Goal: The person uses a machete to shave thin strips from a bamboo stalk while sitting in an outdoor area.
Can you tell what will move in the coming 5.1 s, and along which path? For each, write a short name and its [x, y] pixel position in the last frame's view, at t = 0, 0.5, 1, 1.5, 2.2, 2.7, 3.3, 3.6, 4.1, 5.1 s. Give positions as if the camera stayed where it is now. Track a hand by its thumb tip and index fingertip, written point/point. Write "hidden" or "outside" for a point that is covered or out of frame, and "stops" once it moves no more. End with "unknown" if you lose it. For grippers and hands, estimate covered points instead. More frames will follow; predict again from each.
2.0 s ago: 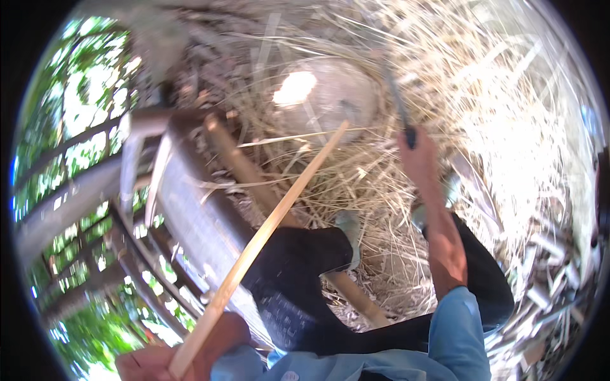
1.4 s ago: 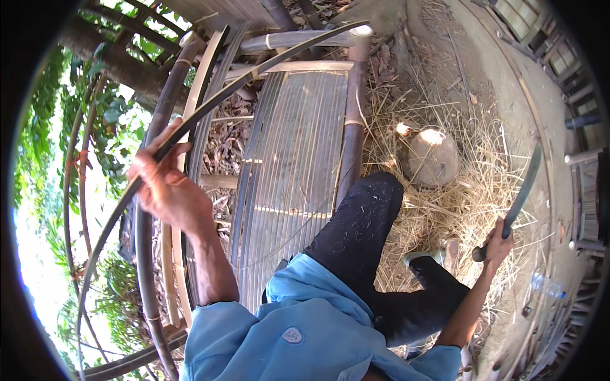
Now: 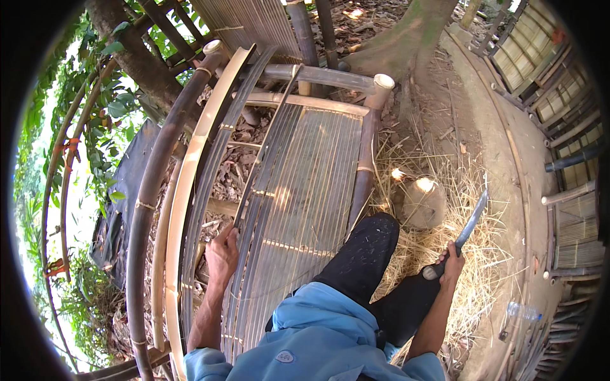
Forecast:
machete with black handle: [466, 233] [465, 228] [466, 229] [465, 232] [461, 231] [465, 229] [463, 232] [460, 228] [355, 214] [309, 202]
long thin bamboo strip: [239, 217] [234, 237] [243, 240] [252, 228] [236, 246] [236, 246] [236, 246] [236, 246] hidden hidden
long thin bamboo strip: [197, 210] [197, 210] [197, 210] [197, 210] [197, 210] [197, 210] [200, 205] [198, 212] [204, 237] [286, 238]
left hand: [232, 230]/[231, 223] [231, 253]/[231, 261] [239, 255]/[240, 261] [241, 246]/[248, 248] [231, 238]/[226, 234] [210, 232]/[207, 232] [195, 231]/[192, 217] [196, 219]/[190, 212] [209, 242]/[203, 232] [232, 261]/[214, 245]
right hand: [450, 241]/[448, 247] [450, 238]/[448, 242] [451, 238]/[449, 243] [450, 242]/[449, 247] [446, 238]/[445, 242] [451, 238]/[449, 243] [450, 238]/[449, 244] [447, 237]/[446, 242] [355, 229]/[362, 211] [295, 232]/[299, 228]

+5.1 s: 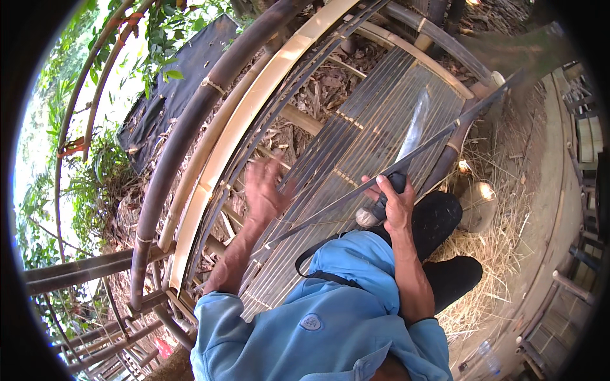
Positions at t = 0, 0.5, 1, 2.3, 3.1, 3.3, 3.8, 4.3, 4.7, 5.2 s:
machete with black handle: [406, 152] [415, 162] [399, 167] [509, 179] [519, 225] [511, 215] [507, 209] [457, 267] [467, 250] [485, 242]
long thin bamboo strip: [379, 179] [394, 189] [396, 184] [462, 187] [397, 159] [442, 168] [439, 149] [481, 156] [509, 214] [524, 278]
long thin bamboo strip: [232, 171] [252, 137] [275, 142] [410, 71] stops
left hand: [292, 179]/[281, 154] [245, 156]/[249, 137] [260, 164]/[266, 148] [335, 215]/[335, 199] [374, 158]/[397, 148] [350, 136]/[368, 127] [311, 80]/[282, 55] unknown
right hand: [380, 176]/[384, 173] [401, 179]/[396, 174] [372, 189]/[372, 191] [505, 170]/[499, 169] [523, 227]/[513, 216] [509, 217]/[504, 212] [497, 198]/[494, 197] [451, 258]/[448, 261] [444, 267]/[455, 265] [466, 267]/[474, 268]

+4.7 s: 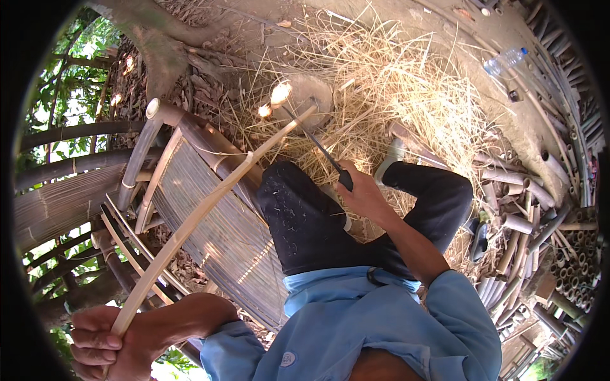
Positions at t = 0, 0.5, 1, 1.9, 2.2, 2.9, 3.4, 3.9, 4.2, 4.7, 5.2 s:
machete with black handle: [322, 150] [291, 151] [220, 205] [305, 146] [346, 146] [214, 191] [240, 165] [245, 180] [254, 157] [298, 129] [331, 132]
long thin bamboo strip: [186, 229] [231, 214] [228, 217] [209, 215] [201, 204] [204, 218] [198, 218] [202, 210] [201, 203] [206, 184] [195, 179]
right hand: [339, 185]/[342, 164] [324, 177]/[332, 158] [290, 217]/[300, 203] [331, 173]/[335, 157] [358, 167]/[366, 156] [275, 222]/[276, 207] [294, 194]/[291, 184] [294, 199]/[293, 190] [300, 182]/[298, 171] [320, 144]/[318, 136] [350, 154]/[349, 143]

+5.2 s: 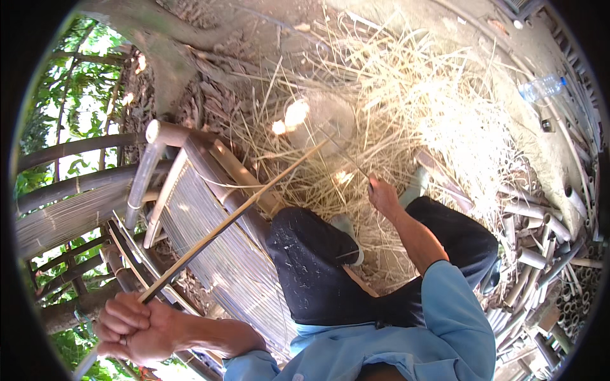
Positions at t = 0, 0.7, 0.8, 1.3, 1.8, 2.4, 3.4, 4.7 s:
machete with black handle: [351, 161] [248, 246] [210, 271] [241, 264] [268, 200] [312, 173] [214, 312] [361, 163]
long thin bamboo strip: [195, 251] [217, 341] [215, 348] [218, 332] [215, 303] [218, 266] [216, 313] [222, 260]
left hand: [96, 350]/[119, 340] outside outside outside outside outside/[161, 367] outside outside/[160, 377]
right hand: [370, 187]/[369, 174] [302, 293]/[310, 277] [294, 306]/[300, 294] [301, 287]/[307, 280] [309, 238]/[314, 230] [340, 195]/[339, 189] [289, 311]/[279, 305] [374, 184]/[373, 168]

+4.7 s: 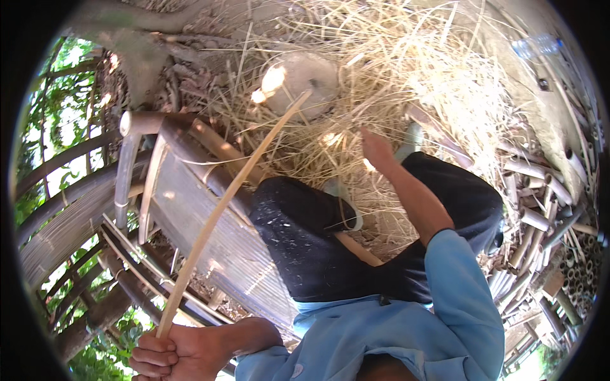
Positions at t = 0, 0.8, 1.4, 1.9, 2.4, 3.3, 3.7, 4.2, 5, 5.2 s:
machete with black handle: [348, 122] [208, 290] [297, 130] [316, 121] [302, 124] [393, 39] [283, 72] [265, 224] [292, 62] [269, 248]
long thin bamboo strip: [200, 243] [205, 295] [216, 253] [218, 229] [225, 223] [91, 22] [153, 161] [237, 182] [258, 205] [242, 223]
left hand: outside/[155, 379] outside outside outside outside [119, 60]/[118, 38] [182, 209]/[180, 185] [264, 255]/[264, 232] [265, 293]/[274, 278] [268, 290]/[276, 270]
right hand: [365, 142]/[362, 127] [294, 280]/[282, 265] [326, 157]/[324, 146] [346, 149]/[342, 134] [331, 144]/[332, 143] [408, 85]/[421, 90] [318, 135]/[352, 127] [291, 265]/[338, 195] [353, 124]/[390, 109] [294, 276]/[333, 221]

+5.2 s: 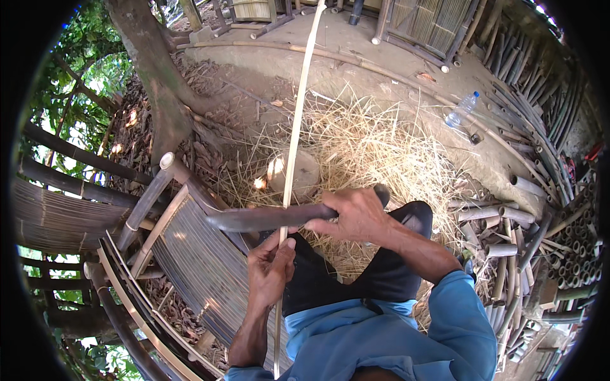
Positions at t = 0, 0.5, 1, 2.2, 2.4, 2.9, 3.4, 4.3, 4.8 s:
machete with black handle: [295, 215] [369, 69] [299, 208] [301, 207] [315, 166] [368, 121] [317, 175] [287, 262] [272, 301]
long thin bamboo strip: [288, 190] [314, 199] [289, 191] [282, 201] [286, 202] [299, 224] [241, 243] [247, 321] [262, 328]
left hand: [292, 241]/[298, 232] [292, 304]/[298, 298] [286, 241]/[295, 233] [286, 258]/[286, 241] [281, 275]/[282, 259] [231, 327]/[233, 318] [173, 289]/[195, 270] outside outside
right hand: [312, 225]/[330, 204] [377, 85]/[388, 105] [313, 228]/[337, 211] [318, 212]/[337, 206] [327, 182]/[345, 178] [357, 123]/[354, 138] [306, 192]/[309, 198] [326, 279]/[321, 267] [315, 315]/[316, 306]

